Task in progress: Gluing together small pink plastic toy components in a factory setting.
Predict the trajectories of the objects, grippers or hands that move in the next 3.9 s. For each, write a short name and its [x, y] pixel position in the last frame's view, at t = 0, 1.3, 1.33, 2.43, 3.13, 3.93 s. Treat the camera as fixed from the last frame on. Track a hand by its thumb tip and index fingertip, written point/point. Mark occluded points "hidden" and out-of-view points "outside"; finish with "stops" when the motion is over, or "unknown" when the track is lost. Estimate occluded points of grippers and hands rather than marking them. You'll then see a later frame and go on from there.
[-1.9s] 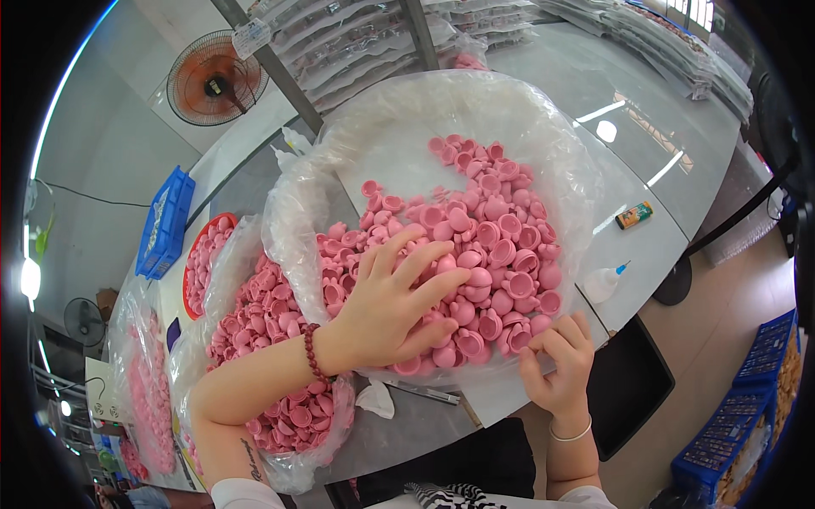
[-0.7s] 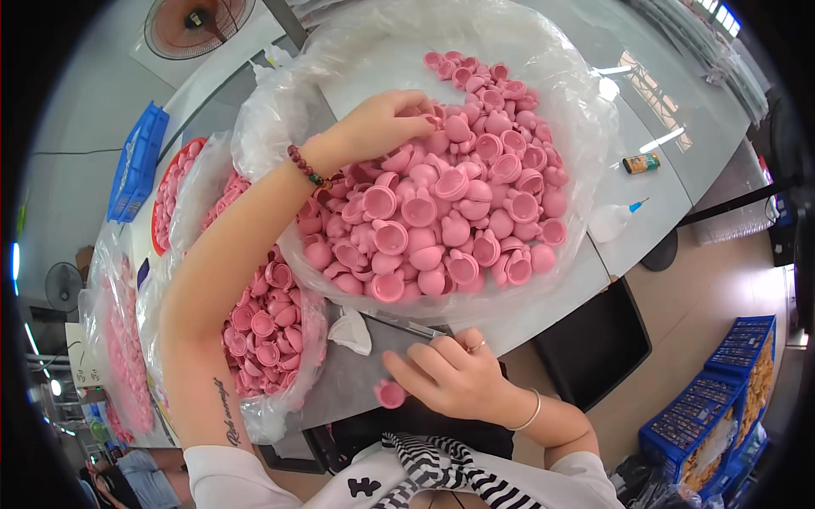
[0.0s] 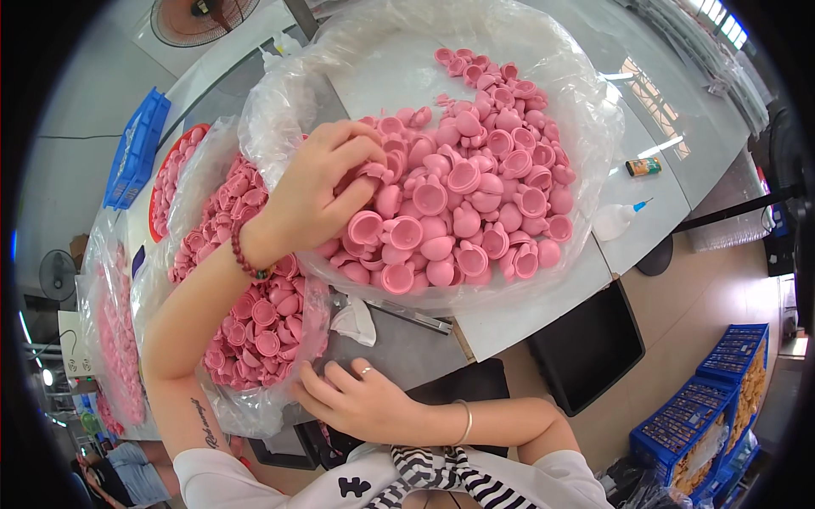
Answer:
pile of pink plastic toy shells: [452, 193] [452, 199] [450, 198] [472, 195] [452, 207] [464, 196]
left hand: [370, 181]/[380, 166] [526, 82]/[496, 74] [530, 89]/[500, 81] [443, 192]/[468, 148] [585, 129]/[566, 117] [408, 178]/[418, 168]
right hand: [333, 409]/[304, 385] [501, 288]/[511, 272] [499, 289]/[509, 272] [515, 281]/[525, 264] [523, 278]/[528, 268] [617, 281]/[632, 264]

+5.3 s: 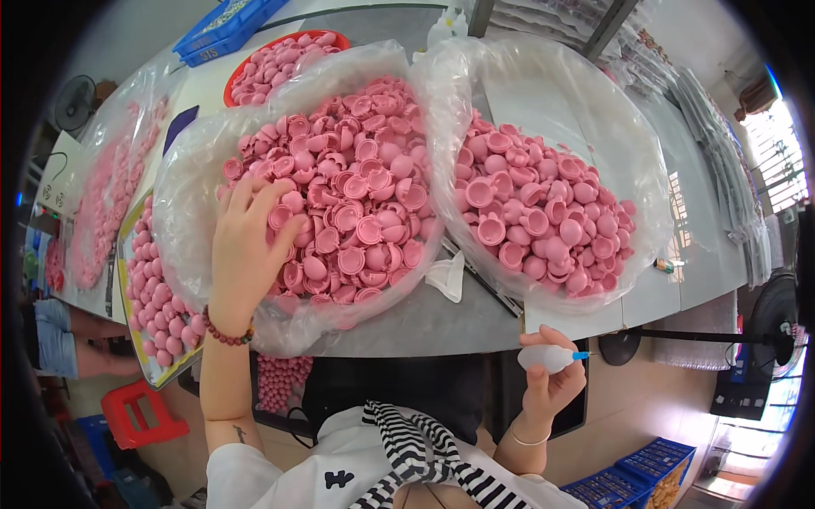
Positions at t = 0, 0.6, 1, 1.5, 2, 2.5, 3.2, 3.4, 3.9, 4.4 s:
glue bottle with blue nozzle: [548, 359] [499, 362] [463, 364] [516, 357] [479, 379] [481, 377] [559, 376] [661, 322] [636, 285] [636, 285]
pink plastic half shell: hidden [434, 376] [423, 349] [420, 356] [422, 360] [422, 364] [416, 355] [405, 375] [413, 358] [425, 361]
left hand: [291, 215]/[286, 185] [415, 394]/[424, 356] [419, 367]/[436, 348] [413, 380]/[419, 334] [409, 386]/[415, 339] [410, 389]/[416, 343] [415, 368]/[419, 349] [397, 391]/[391, 360] [384, 364]/[413, 323] [407, 370]/[426, 335]
right hand: [534, 365]/[548, 337] [510, 393]/[459, 347] [459, 397]/[443, 353] [535, 413]/[539, 352] [486, 449]/[479, 370] [479, 444]/[483, 364] [572, 443]/[596, 367] [661, 319]/[677, 315] [589, 286]/[620, 271] [465, 347]/[444, 319]

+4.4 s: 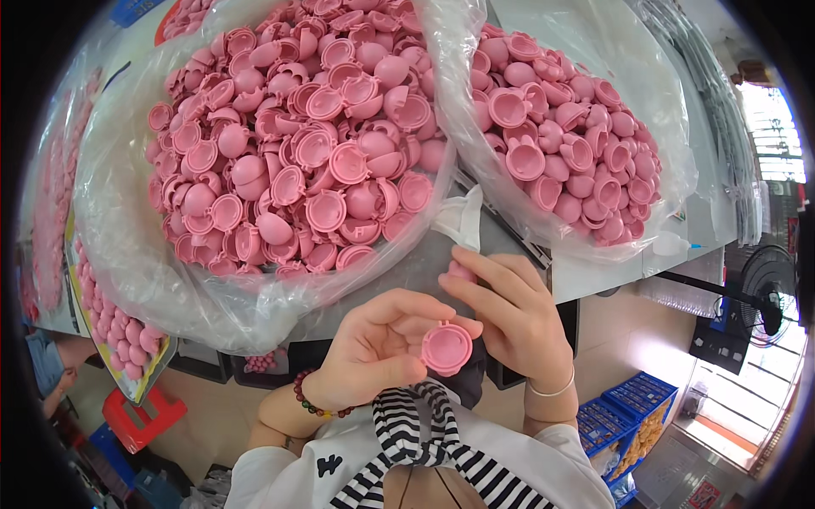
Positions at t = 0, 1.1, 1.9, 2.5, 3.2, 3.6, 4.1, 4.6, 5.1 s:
glue bottle with blue nozzle: [672, 242] [672, 242] [676, 238] [635, 301] [558, 378] [557, 346] [533, 391] [543, 389] [564, 388]
pink plastic half shell: [446, 349] [446, 324] [389, 349] [93, 327] hidden hidden hidden hidden hidden
pink plastic half shell with ears: [461, 271] [451, 329] [392, 353] [93, 330] hidden hidden hidden hidden hidden
pink plastic half shell: hidden hidden hidden hidden [434, 356] [436, 350] [442, 338] [440, 344] [444, 332]
left hand: [425, 369]/[439, 307] [450, 359]/[452, 300] [331, 368]/[424, 329] [123, 287]/[102, 273] [447, 388]/[439, 340] [441, 396]/[450, 310] [427, 365]/[434, 308] [427, 373]/[434, 313] [433, 358]/[441, 327]
right hand: [481, 307]/[457, 277] [455, 348]/[460, 340] [669, 232]/[673, 226] [650, 304]/[643, 261] [570, 409]/[535, 321] [562, 383]/[569, 297] [531, 462]/[516, 358] [546, 457]/[535, 353] [564, 456]/[566, 365]

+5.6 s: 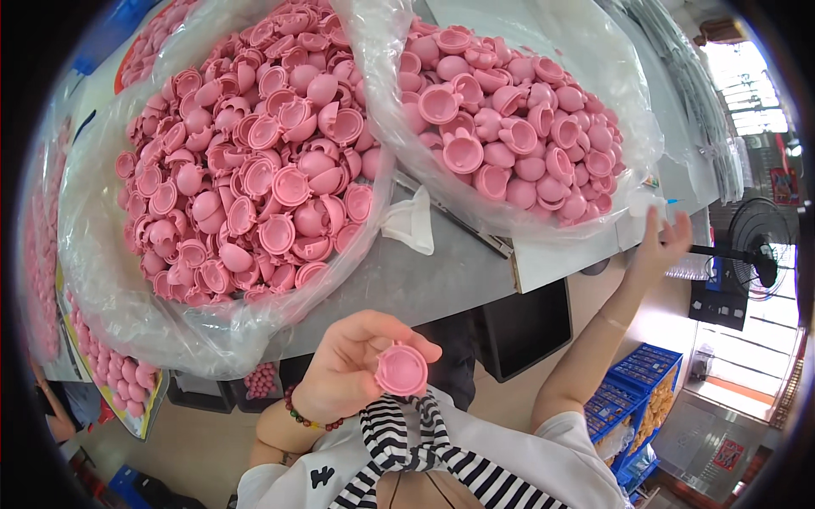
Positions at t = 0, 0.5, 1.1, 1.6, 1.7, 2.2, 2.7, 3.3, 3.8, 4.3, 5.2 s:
glue bottle with blue nozzle: [647, 204] [647, 204] [647, 204] [647, 204] [647, 204] [647, 204] [652, 195] [535, 332] [470, 356] [519, 351] [493, 394]
pink plastic half shell: [401, 369] [376, 367] [399, 355] [409, 351] [411, 352] [394, 355] [88, 360] hidden hidden hidden hidden
pink plastic half shell with ears: hidden [432, 275] [464, 277] [420, 347] [423, 349] [397, 356] [90, 362] hidden hidden hidden hidden
pink plastic half shell: hidden hidden hidden hidden hidden hidden hidden [208, 326] [411, 365] [408, 345] [407, 352]
left hand: [365, 396]/[404, 333] [359, 408]/[361, 337] [396, 388]/[387, 327] [409, 371]/[398, 327] [411, 374]/[403, 328] [412, 397]/[400, 326] [89, 362]/[80, 349] [232, 327]/[206, 337] [390, 358]/[421, 334] [391, 375]/[391, 310] [403, 391]/[390, 321]
right hand: [656, 209]/[683, 216] [454, 285]/[435, 250] [478, 294]/[482, 265] [421, 351]/[416, 320] [420, 353]/[416, 322] [602, 284]/[614, 272] [642, 198]/[646, 195] [550, 353]/[537, 301] [463, 384]/[457, 330] [532, 396]/[527, 321] [489, 459]/[484, 349]

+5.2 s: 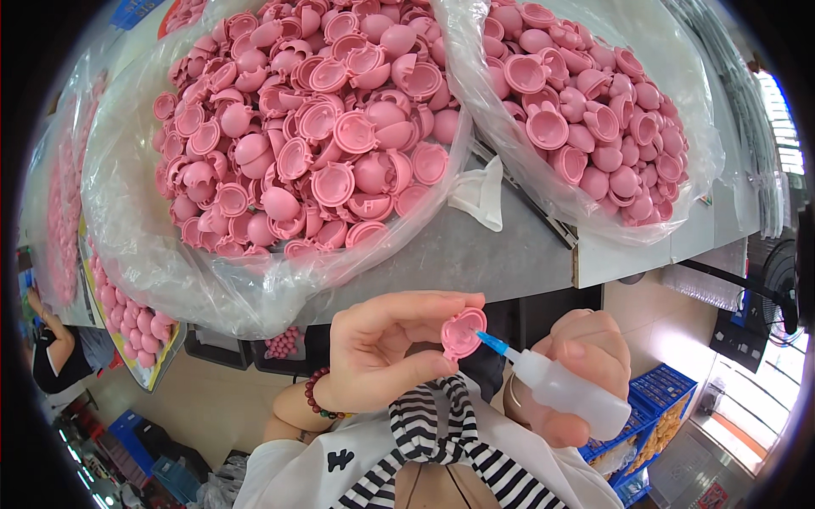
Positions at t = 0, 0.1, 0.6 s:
glue bottle with blue nozzle: [568, 393] [569, 383] [693, 282]
pink plastic half shell: [463, 333] [461, 332] [452, 349]
left hand: [452, 377]/[450, 297] [449, 371]/[455, 305] [434, 366]/[445, 338]
right hand: [534, 462]/[551, 342] [539, 460]/[559, 340] [696, 296]/[710, 274]

